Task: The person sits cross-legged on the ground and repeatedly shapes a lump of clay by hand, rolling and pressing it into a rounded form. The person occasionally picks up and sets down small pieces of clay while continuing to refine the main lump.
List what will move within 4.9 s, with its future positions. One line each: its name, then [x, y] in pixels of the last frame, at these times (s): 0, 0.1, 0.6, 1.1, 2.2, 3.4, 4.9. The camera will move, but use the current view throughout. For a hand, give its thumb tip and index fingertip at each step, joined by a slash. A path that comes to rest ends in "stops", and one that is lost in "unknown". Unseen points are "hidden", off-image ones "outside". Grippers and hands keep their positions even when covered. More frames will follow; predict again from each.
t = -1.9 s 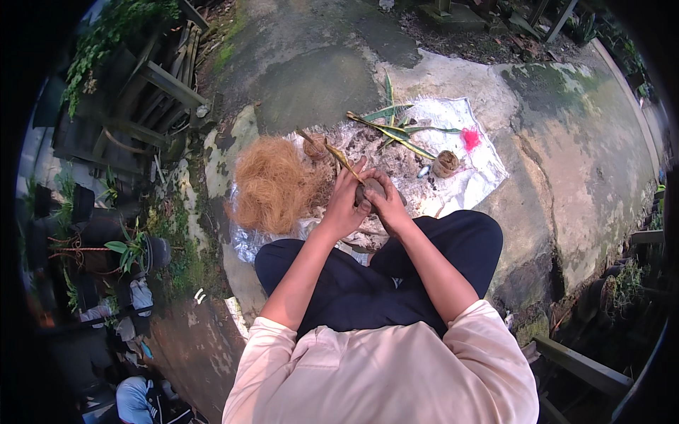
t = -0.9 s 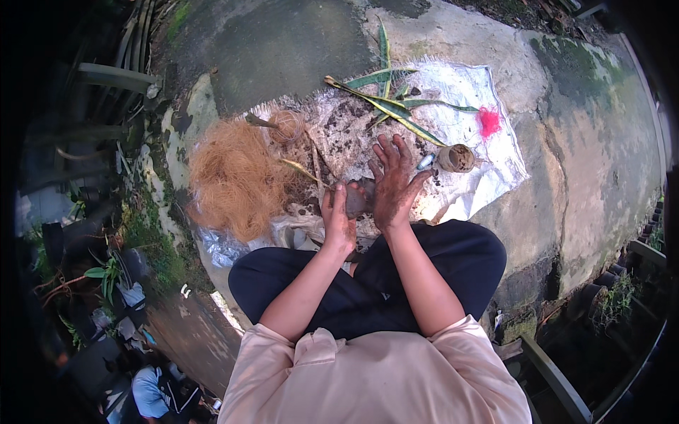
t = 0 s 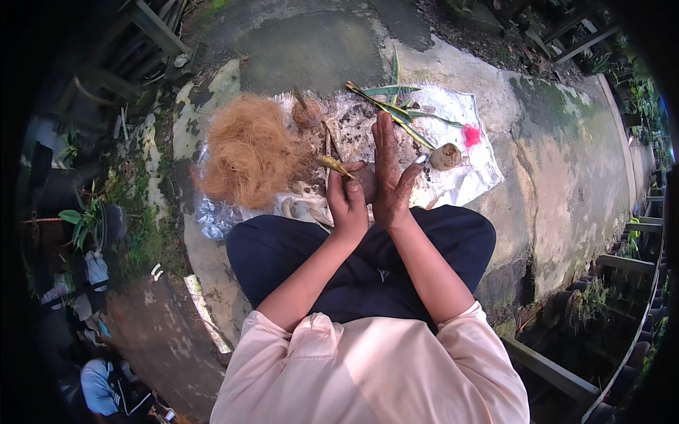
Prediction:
clay ball with plant stem: [363, 183] [353, 188] [348, 195] [336, 187] [318, 175] [316, 169] [309, 183]
dark irregular lump of clay: [378, 177] [378, 177] [378, 177] [378, 177] [378, 177] [365, 171] [394, 179]
left hand: [354, 181]/[356, 165] [338, 185]/[347, 165] [325, 188]/[339, 166] [302, 174]/[328, 152] [292, 154]/[322, 150] [294, 152]/[312, 150] [294, 164]/[310, 166]
right hand: [416, 169]/[381, 114] [442, 154]/[390, 107] [417, 125]/[385, 82] [358, 129]/[358, 96] [323, 173]/[327, 140] [368, 186]/[363, 153] [389, 183]/[399, 159]

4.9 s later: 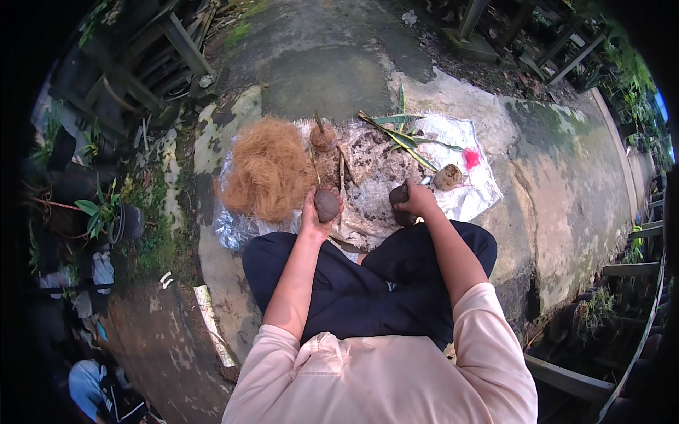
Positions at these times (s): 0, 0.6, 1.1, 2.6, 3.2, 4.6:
clay ball with plant stem: [326, 204] [330, 206] [337, 204] [341, 194] [338, 196] [314, 209]
dark irregular lump of clay: [402, 205] [387, 186] [373, 201] [379, 185] [378, 186] [386, 192]
left hand: [313, 186]/[328, 188] [317, 189]/[330, 191] [323, 186]/[335, 188] [326, 177]/[340, 179] [324, 178]/[337, 179] [299, 194]/[311, 193]
right hand: [398, 208]/[407, 186] [386, 189]/[400, 170] [380, 204]/[395, 189] [397, 187]/[403, 179] [398, 184]/[401, 169] [396, 183]/[398, 179]

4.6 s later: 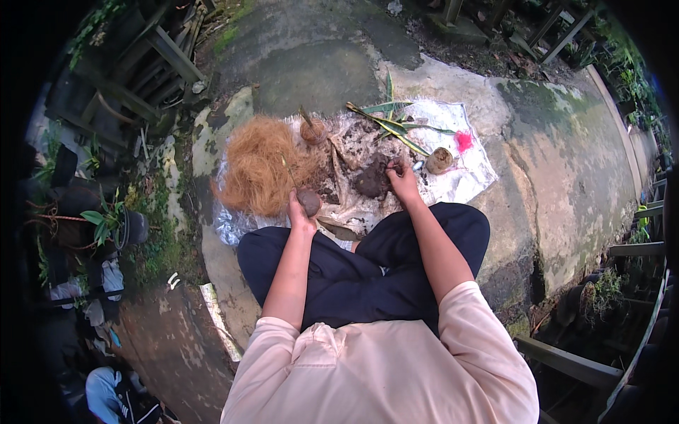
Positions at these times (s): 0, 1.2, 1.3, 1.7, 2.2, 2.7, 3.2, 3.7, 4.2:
clay ball with plant stem: [308, 201] [306, 206] [308, 206] [321, 207] [326, 205] [329, 204] [325, 206] [327, 202] [338, 208]
left hand: [292, 189]/[304, 186] [290, 193]/[300, 192] [290, 193]/[301, 192] [306, 191]/[318, 192] [311, 190]/[325, 191] [314, 189]/[326, 189] [310, 191]/[323, 192] [312, 188]/[324, 189] [331, 189]/[342, 192]
right hand: [386, 170]/[387, 166] [388, 170]/[384, 157] [389, 171]/[385, 157] [388, 172]/[385, 158] [386, 182]/[376, 180] [387, 185]/[376, 183] [389, 177]/[387, 170] [395, 185]/[404, 179] [372, 185]/[371, 178]

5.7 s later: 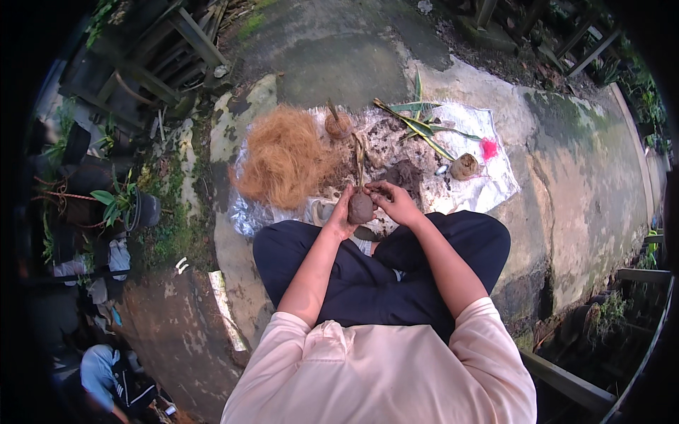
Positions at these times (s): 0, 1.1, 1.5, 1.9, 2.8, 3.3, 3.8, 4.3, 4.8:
clay ball with plant stem: [361, 208] [350, 203] [358, 190] [356, 190] [362, 192] [364, 194] [366, 197] [365, 199] [377, 198]
left hand: [347, 183]/[364, 191] [334, 179]/[353, 184] [340, 179]/[358, 178] [342, 178]/[350, 179] [355, 185]/[362, 182] [354, 184]/[366, 183] [363, 189]/[367, 186] [351, 188]/[361, 190] [388, 228]/[369, 196]
right hand: [373, 197]/[367, 186] [392, 175]/[389, 192] [396, 172]/[386, 177] [390, 183]/[389, 170] [373, 199]/[372, 189] [369, 202]/[377, 178] [369, 206]/[376, 178] [372, 198]/[369, 183] [379, 194]/[376, 182]

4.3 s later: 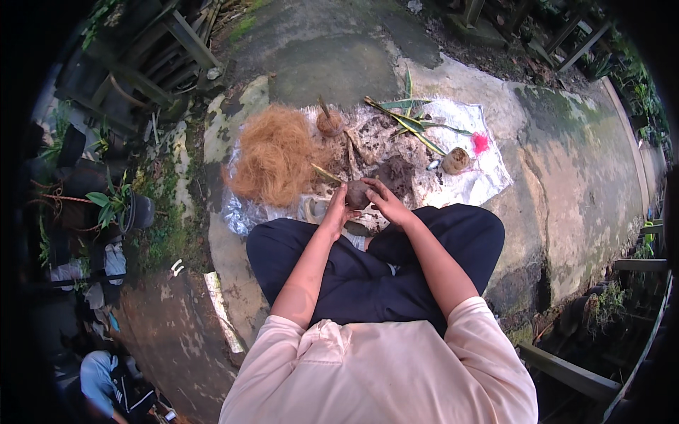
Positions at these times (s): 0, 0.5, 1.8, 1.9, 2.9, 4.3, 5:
clay ball with plant stem: [358, 195] [369, 194] [379, 204] [380, 204] [369, 194] [376, 189] [348, 193]
left hand: [344, 184]/[353, 186] [381, 222]/[361, 192] [387, 219]/[363, 191] [388, 219]/[362, 189] [356, 196]/[361, 180] [352, 191]/[351, 171] [324, 174]/[346, 175]
right hand: [365, 193]/[362, 179] [372, 190]/[368, 178] [406, 179]/[379, 188] [407, 179]/[380, 186] [369, 199]/[369, 177] [380, 186]/[380, 168] [381, 177]/[374, 167]

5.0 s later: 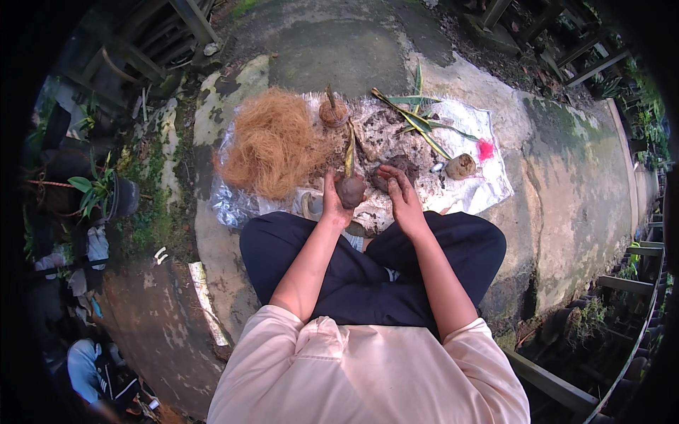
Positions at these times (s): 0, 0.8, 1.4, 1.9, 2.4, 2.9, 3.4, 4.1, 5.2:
clay ball with plant stem: [350, 190] [398, 211] [401, 190] [394, 198] [388, 193] [383, 197] [384, 197] [381, 173] [358, 196]
left hand: [326, 168]/[349, 170] [399, 195]/[383, 164] [377, 198]/[374, 175] [387, 217]/[388, 185] [391, 217]/[387, 178] [387, 222]/[383, 175] [390, 221]/[384, 171] [411, 209]/[375, 138] [306, 198]/[355, 140]
right hand: [390, 180]/[383, 167] [419, 176]/[390, 164] [431, 171]/[400, 166] [403, 176]/[387, 178] [405, 171]/[376, 175] [408, 177]/[373, 176] [400, 172]/[373, 175] [413, 157]/[388, 145] [354, 199]/[361, 164]

